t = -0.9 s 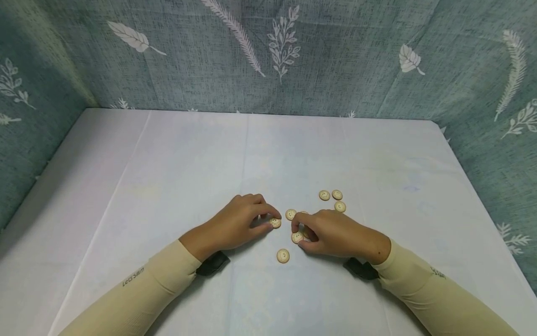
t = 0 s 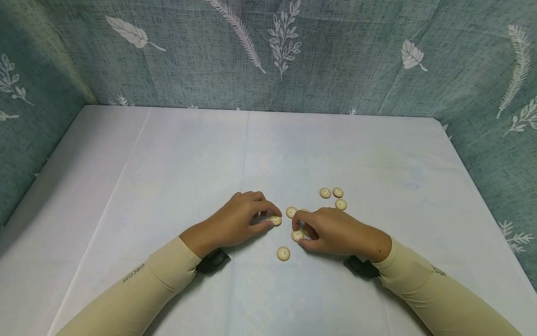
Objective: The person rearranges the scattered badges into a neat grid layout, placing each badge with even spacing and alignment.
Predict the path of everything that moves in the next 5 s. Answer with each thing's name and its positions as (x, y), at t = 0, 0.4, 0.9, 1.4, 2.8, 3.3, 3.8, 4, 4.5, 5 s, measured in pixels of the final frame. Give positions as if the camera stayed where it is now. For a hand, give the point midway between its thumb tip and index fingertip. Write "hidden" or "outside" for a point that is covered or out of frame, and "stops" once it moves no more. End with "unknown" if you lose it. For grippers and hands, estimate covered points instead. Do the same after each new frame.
round cream badge: (298, 235) (298, 235) (299, 233) (302, 228) (321, 204) (333, 194) (330, 200) (329, 205) stops
right hand: (291, 235) (291, 235) (292, 232) (295, 228) (315, 203) (324, 195) (323, 202) (322, 204) stops

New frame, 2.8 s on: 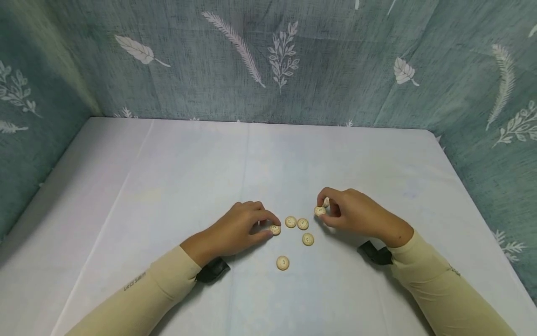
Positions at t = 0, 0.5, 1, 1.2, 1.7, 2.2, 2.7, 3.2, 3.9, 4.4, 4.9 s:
round cream badge: (320, 212) (331, 202) (328, 208) (327, 213) (326, 214) (326, 214) hidden hidden hidden hidden hidden
right hand: (314, 211) (323, 204) (321, 210) (321, 212) (320, 216) (319, 215) (313, 215) (307, 220) stops

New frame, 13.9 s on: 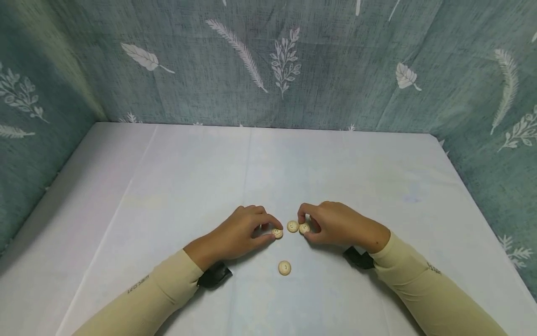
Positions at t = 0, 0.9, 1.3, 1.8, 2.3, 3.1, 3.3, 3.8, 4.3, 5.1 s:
round cream badge: (305, 228) (310, 209) stops
right hand: (298, 228) (303, 209) (303, 206) (303, 206) (303, 206) (301, 208) (300, 210) (291, 218) (285, 225) (284, 230)

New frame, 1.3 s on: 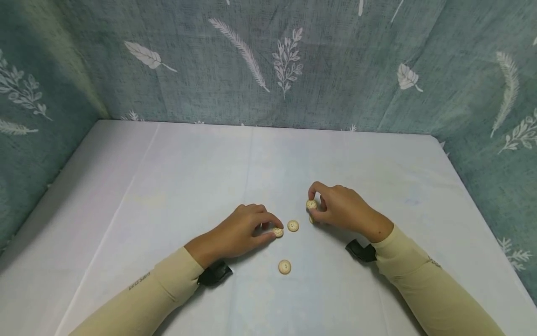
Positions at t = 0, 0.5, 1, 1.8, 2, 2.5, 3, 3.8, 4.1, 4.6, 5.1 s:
right hand: (304, 206) (304, 206) (303, 206) (302, 207) (301, 209) (292, 217) (286, 224) (284, 229) (285, 229) (286, 229) (290, 228)

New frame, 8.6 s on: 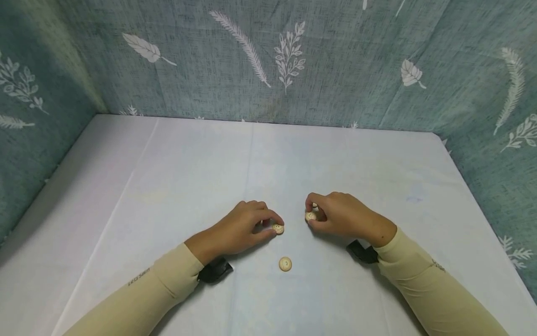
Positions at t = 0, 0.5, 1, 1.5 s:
round cream badge: (310, 217) (317, 219) (327, 223) (336, 223)
right hand: (304, 217) (310, 220) (319, 224) (326, 225)

